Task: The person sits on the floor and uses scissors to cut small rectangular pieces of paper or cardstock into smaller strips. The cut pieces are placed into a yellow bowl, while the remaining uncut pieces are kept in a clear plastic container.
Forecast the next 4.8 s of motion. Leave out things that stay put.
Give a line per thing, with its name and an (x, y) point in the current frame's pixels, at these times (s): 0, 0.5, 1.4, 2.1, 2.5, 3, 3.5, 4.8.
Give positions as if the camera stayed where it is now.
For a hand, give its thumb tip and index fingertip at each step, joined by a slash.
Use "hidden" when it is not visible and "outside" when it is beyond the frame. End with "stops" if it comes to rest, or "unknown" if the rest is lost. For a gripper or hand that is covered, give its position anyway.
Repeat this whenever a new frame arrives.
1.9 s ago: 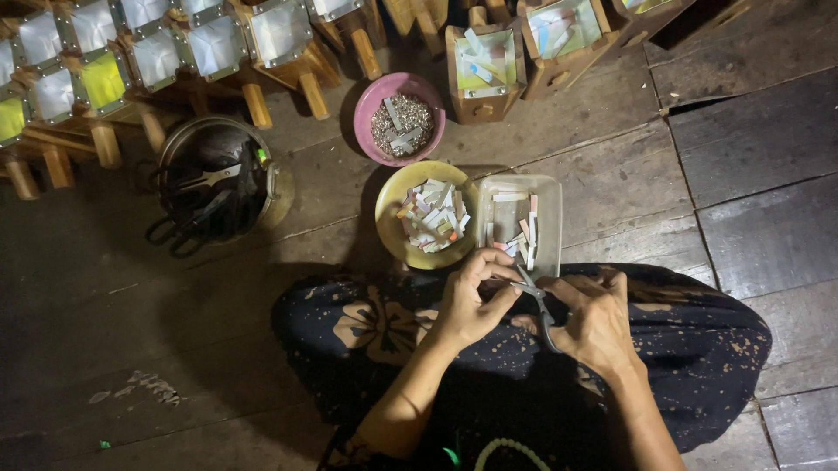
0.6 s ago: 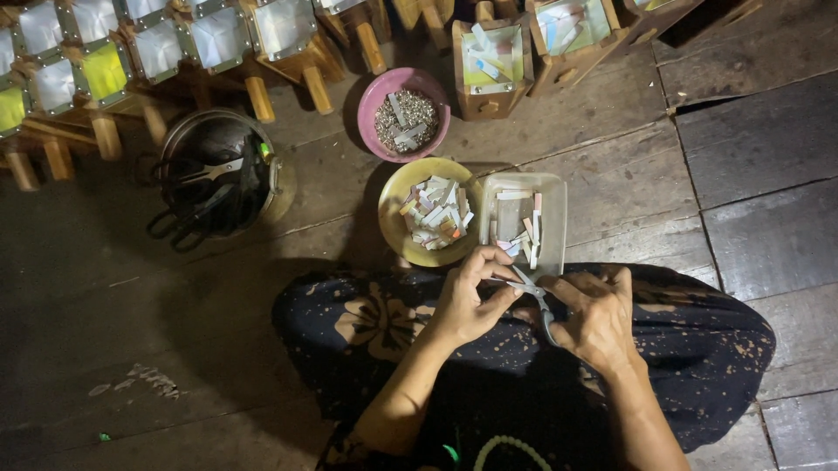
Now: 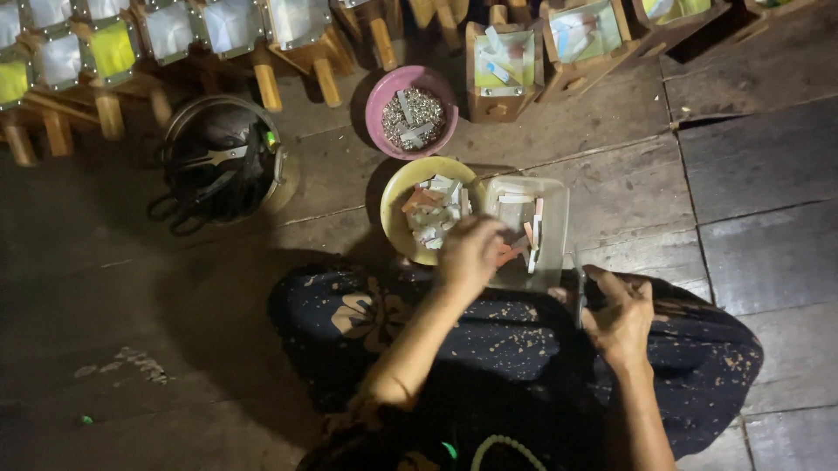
dark-handled metal scissors: (580, 293) (579, 288) (582, 294) (575, 288) (561, 297) stops
left hand: (502, 237)/(509, 226) (553, 226)/(547, 220) (543, 233)/(531, 237) (534, 260)/(526, 227) (539, 272)/(546, 254) (550, 282)/(546, 277) (546, 283)/(542, 277) (538, 275)/(539, 262)
right hand: (569, 303)/(582, 274) (565, 304)/(580, 288) (561, 302)/(577, 278) (558, 305)/(574, 278) (549, 311)/(565, 282) (546, 307)/(563, 279) (547, 314)/(559, 279) (540, 320)/(558, 283)

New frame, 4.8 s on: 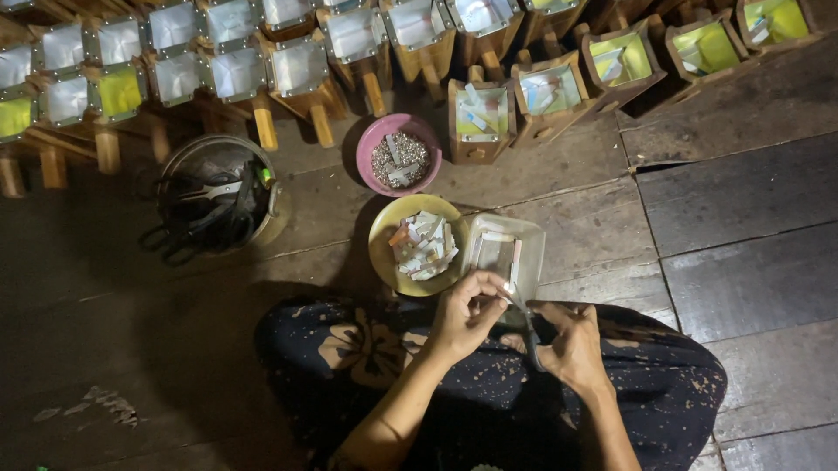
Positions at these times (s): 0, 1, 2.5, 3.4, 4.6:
left hand: (504, 301)/(505, 289) (507, 312)/(503, 299) (510, 308)/(504, 291) (517, 313)/(506, 301) (503, 313)/(499, 289)

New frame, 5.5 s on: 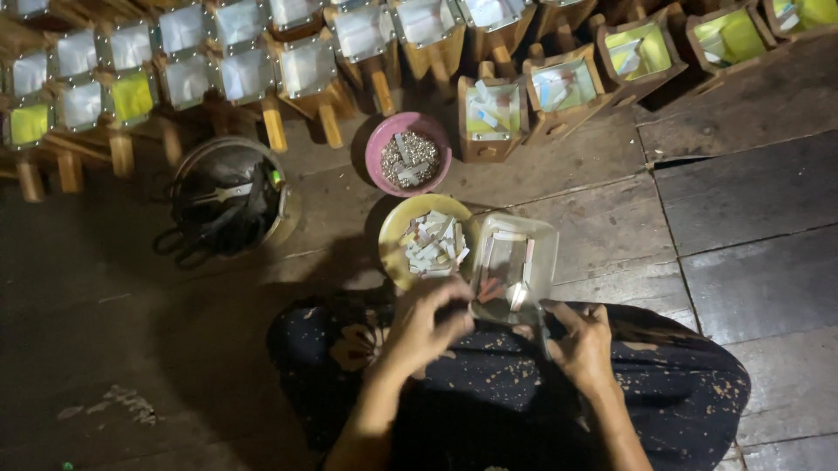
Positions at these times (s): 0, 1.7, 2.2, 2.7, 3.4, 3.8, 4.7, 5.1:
right hand: (527, 333)/(539, 304) (509, 349)/(520, 320) (526, 343)/(538, 321) (526, 338)/(538, 318) (531, 328)/(546, 303) (527, 324)/(543, 304) (521, 330)/(537, 300) (520, 328)/(534, 299)

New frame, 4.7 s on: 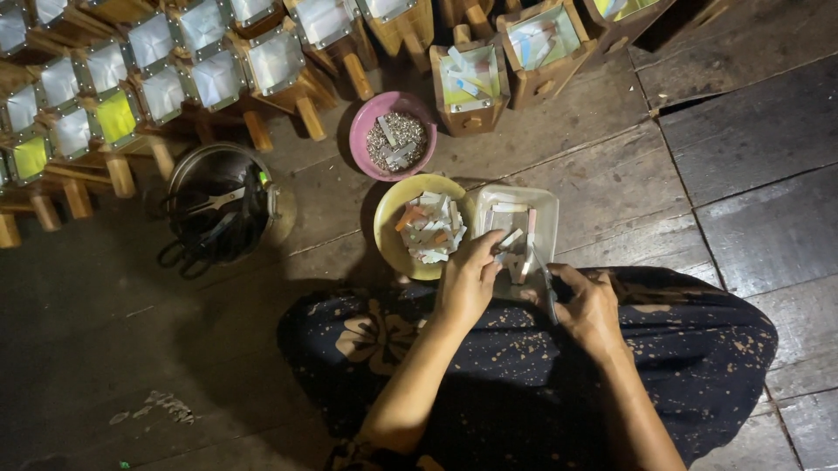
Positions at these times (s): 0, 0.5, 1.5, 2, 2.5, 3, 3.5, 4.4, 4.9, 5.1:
dark-handled metal scissors: (547, 285) (545, 284) (530, 293) (527, 293) (531, 293) (539, 296) (538, 295) (531, 295) (535, 291) (538, 292)
small paper strip: (498, 253) (500, 258) (507, 272) (505, 273) (508, 272) (509, 275) (509, 274) (501, 281) (494, 268) (495, 267)
left hand: (497, 264)/(503, 235) (501, 264)/(510, 249) (516, 283)/(489, 243) (519, 285)/(492, 251) (517, 286)/(494, 254) (516, 285)/(493, 257) (513, 280)/(499, 254) (508, 285)/(497, 266) (498, 276)/(485, 264) (497, 272)/(487, 262)
right hand: (529, 304)/(544, 272) (527, 302)/(540, 271) (525, 318)/(531, 281) (523, 315)/(530, 282) (529, 318)/(535, 291) (511, 309)/(524, 285) (519, 320)/(535, 287) (541, 322)/(532, 287) (526, 317)/(534, 284) (521, 318)/(533, 284)

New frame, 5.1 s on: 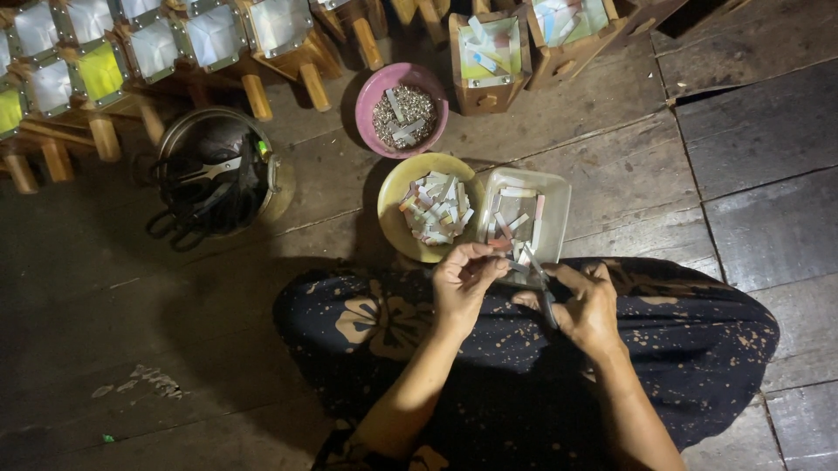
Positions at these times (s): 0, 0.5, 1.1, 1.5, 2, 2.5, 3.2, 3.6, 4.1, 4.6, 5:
dark-handled metal scissors: (542, 284) (535, 286) (534, 288) (535, 288) (548, 286) (538, 289) (537, 290) (536, 290) (564, 284) stops
small paper strip: (501, 256) (511, 270) (512, 272) (511, 271) (518, 271) (513, 276) (509, 277) (508, 276) hidden hidden hidden
left hand: (504, 262)/(494, 251) (518, 273)/(508, 254) (522, 278)/(508, 262) (523, 279)/(508, 261) (517, 275)/(502, 256) (522, 280)/(510, 255) (522, 284)/(514, 261) (518, 283)/(508, 258) (483, 237)/(486, 228) (532, 228)/(536, 230) (513, 258)/(525, 246)
right hand: (524, 309)/(537, 276) (529, 307)/(539, 277) (533, 309)/(540, 278) (531, 309)/(541, 282) (538, 304)/(546, 279) (536, 309)/(544, 284) (543, 317)/(541, 283) (538, 313)/(541, 284) (564, 307)/(567, 272) (550, 297)/(565, 264) (556, 300)/(563, 261)

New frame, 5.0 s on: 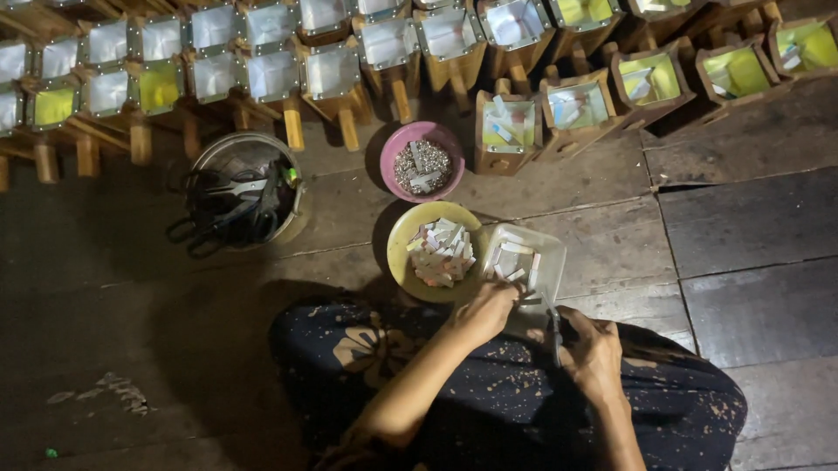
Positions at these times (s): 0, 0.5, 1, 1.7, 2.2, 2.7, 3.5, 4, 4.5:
dark-handled metal scissors: (555, 327) (552, 327) (537, 329) stops
small paper strip: hidden (520, 293) (518, 303) (519, 311) (518, 313) (517, 313) (504, 312) stops
left hand: (509, 303)/(521, 294) (519, 310)/(520, 279) (522, 313)/(518, 295) (523, 325)/(523, 321) (522, 325)/(521, 323) (526, 325)/(521, 320) (512, 315)/(520, 287) (510, 320)/(520, 294) (510, 321)/(521, 296)
right hand: (548, 346)/(555, 312) (533, 345)/(551, 317) (520, 347)/(539, 320) (529, 350)/(538, 318) (529, 350)/(538, 316) (530, 349)/(537, 322) (521, 357)/(532, 326) (536, 356)/(536, 325) (534, 358)/(533, 323)

